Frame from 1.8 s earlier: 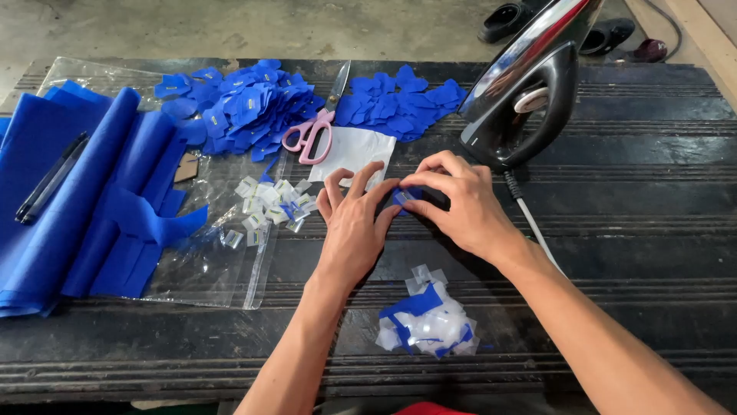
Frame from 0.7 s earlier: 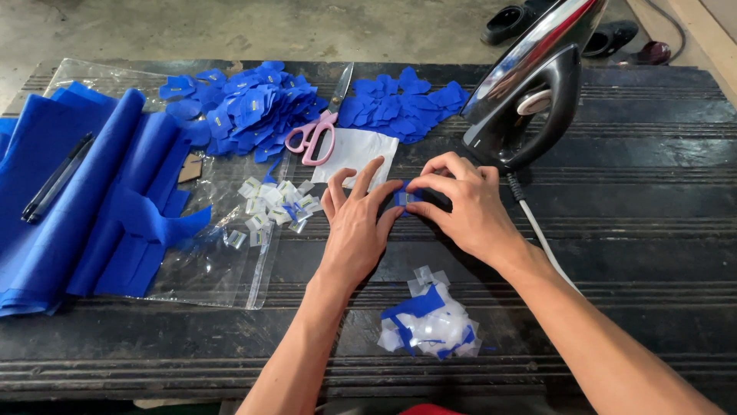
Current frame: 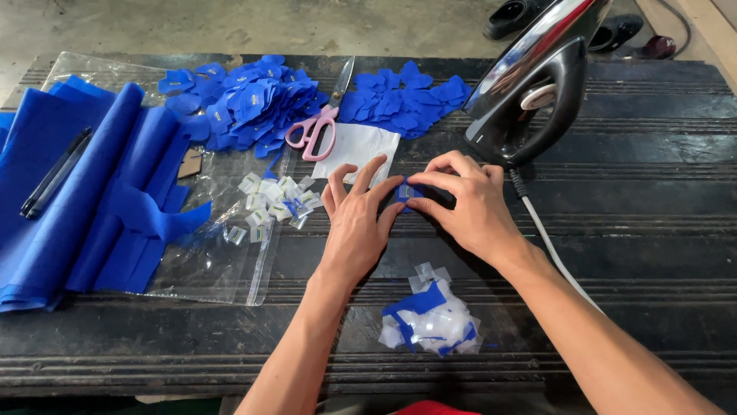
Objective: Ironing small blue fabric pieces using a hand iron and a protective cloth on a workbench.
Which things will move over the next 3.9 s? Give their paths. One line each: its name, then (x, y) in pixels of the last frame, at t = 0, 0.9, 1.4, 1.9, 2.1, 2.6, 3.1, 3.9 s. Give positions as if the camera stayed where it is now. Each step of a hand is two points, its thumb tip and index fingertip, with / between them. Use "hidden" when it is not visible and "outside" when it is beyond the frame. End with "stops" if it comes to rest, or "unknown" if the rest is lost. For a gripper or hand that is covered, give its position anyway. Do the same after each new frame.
white protective cloth: (358, 150) (358, 150) (358, 150) (358, 150) (358, 150) (365, 162) (397, 173) (407, 190)
left hand: (401, 206)/(400, 182) (401, 206)/(400, 182) (400, 206)/(400, 182) (401, 205)/(400, 180) (374, 192)/(380, 161) (359, 194)/(366, 165) (390, 201)/(395, 186) (377, 196)/(377, 192)
right hand: (410, 199)/(412, 183) (410, 201)/(412, 185) (410, 201)/(412, 185) (414, 205)/(416, 186) (413, 206)/(415, 186) (414, 203)/(418, 182) (445, 179)/(424, 160) (446, 179)/(426, 175)

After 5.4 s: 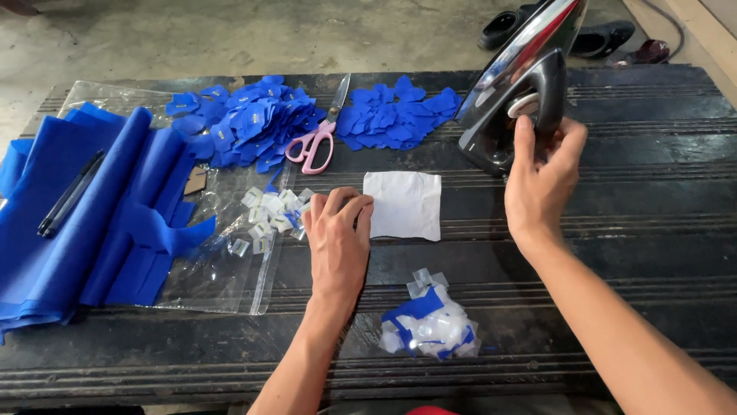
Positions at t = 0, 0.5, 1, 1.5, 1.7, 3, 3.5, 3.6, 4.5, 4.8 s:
black hand iron: (521, 88) (503, 93) (493, 207) (497, 236) (495, 235) (496, 233) (493, 226) (493, 229) (503, 143) (516, 93)
right hand: (526, 122)/(543, 125) (521, 78)/(531, 84) (475, 171)/(506, 178) (460, 206)/(500, 190) (458, 209)/(499, 188) (460, 211)/(498, 188) (462, 204)/(497, 195) (460, 209)/(496, 194) (520, 116)/(526, 143) (555, 84)/(565, 110)

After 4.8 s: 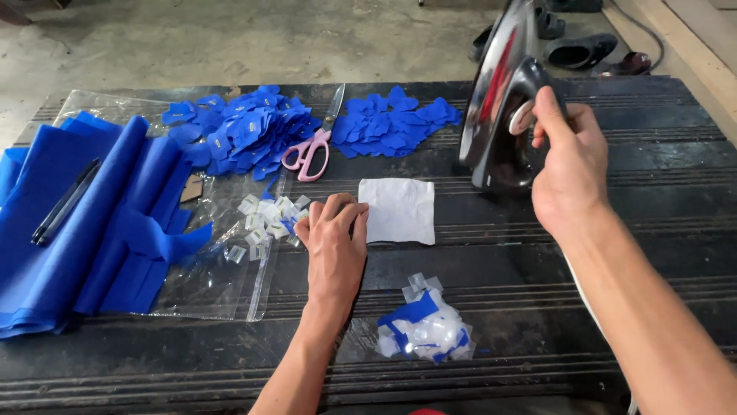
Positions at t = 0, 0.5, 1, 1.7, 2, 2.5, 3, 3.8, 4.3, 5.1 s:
black hand iron: (507, 101) (531, 102) (530, 111) stops
white protective cloth: (397, 211) (397, 211) (397, 211) (397, 203) (397, 201) (398, 196) (390, 196) (394, 201) stops
left hand: (365, 214)/(370, 213) (363, 216)/(367, 214) (416, 237)/(395, 200) (406, 238)/(403, 220) (401, 232)/(401, 227) (389, 214)/(390, 216) (385, 208)/(381, 206) stops
right hand: (543, 92)/(553, 117) (573, 103)/(564, 115) (531, 159)/(558, 175) (451, 206)/(454, 199) (450, 208)/(450, 205) (426, 219)/(421, 219) (406, 220)/(406, 212) (414, 215)/(406, 205) (424, 212)/(409, 212) (407, 212)/(405, 210)

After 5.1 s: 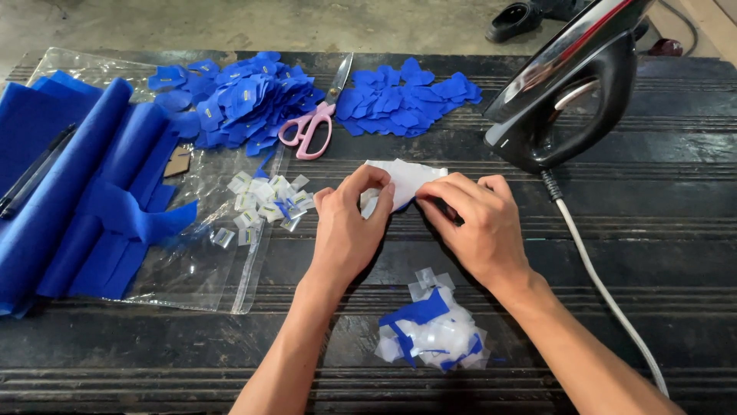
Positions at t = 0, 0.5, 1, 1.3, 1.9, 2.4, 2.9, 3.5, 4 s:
white protective cloth: (404, 182) (402, 180) (388, 159) (377, 159) (361, 151) stops
left hand: (394, 191)/(390, 190) (391, 186)/(388, 185) (383, 186)/(388, 179) (370, 186)/(372, 183) (358, 198)/(364, 177) (412, 201)/(405, 180) stops
right hand: (418, 197)/(416, 194) (422, 207)/(428, 209) (419, 202)/(424, 200) (414, 203)/(421, 197) (417, 203)/(420, 198) (421, 197)/(421, 184) stops

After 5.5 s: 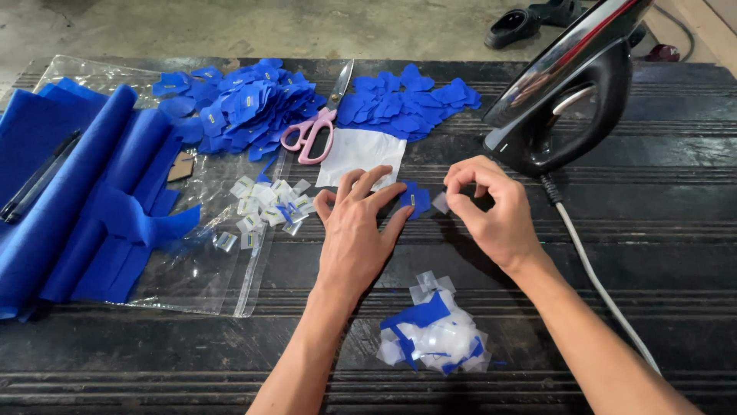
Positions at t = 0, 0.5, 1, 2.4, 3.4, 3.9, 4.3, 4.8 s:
small blue fabric piece: (415, 199) (413, 194) (408, 196) (401, 201) (371, 172) hidden hidden hidden
clear label transfer film: (441, 202) (428, 284) stops
left hand: (410, 209)/(405, 192) (404, 201)/(400, 191) (398, 206)/(401, 192) (391, 200)/(371, 163) (357, 176)/(359, 166) (274, 115)/(271, 124) (400, 192)/(394, 177) (396, 190)/(394, 187)
right hand: (445, 193)/(449, 200) (442, 297)/(442, 291) (422, 200)/(429, 161) (410, 198)/(407, 171) (424, 190)/(414, 173) (422, 192)/(414, 181) (416, 187)/(408, 180) (399, 145)/(393, 130)

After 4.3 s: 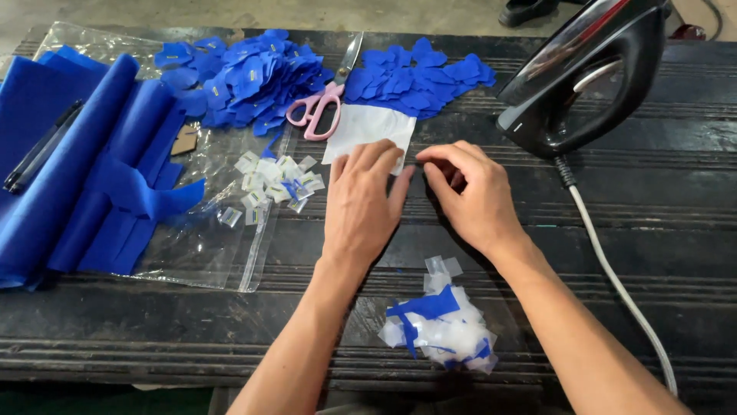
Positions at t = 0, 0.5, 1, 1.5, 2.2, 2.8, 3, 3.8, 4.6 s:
small blue fabric piece: hidden (415, 102) (417, 102) (436, 192) (415, 181) stops
clear label transfer film: hidden hidden hidden hidden hidden hidden hidden (309, 181) (381, 159)
left hand: (409, 169)/(404, 154) (406, 167)/(403, 164) (406, 168)/(404, 163) (391, 169)/(405, 155) (386, 170)/(396, 169) (371, 165)/(379, 147) (330, 175)/(327, 155) (317, 188)/(305, 177) (375, 157)/(374, 140)
right hand: (426, 165)/(418, 157) (409, 122)/(404, 106) (426, 121)/(417, 112) (447, 186)/(429, 161) (417, 190)/(417, 182) (419, 186)/(425, 179) (427, 181)/(429, 174) (423, 186)/(426, 182) (419, 184)/(426, 181)

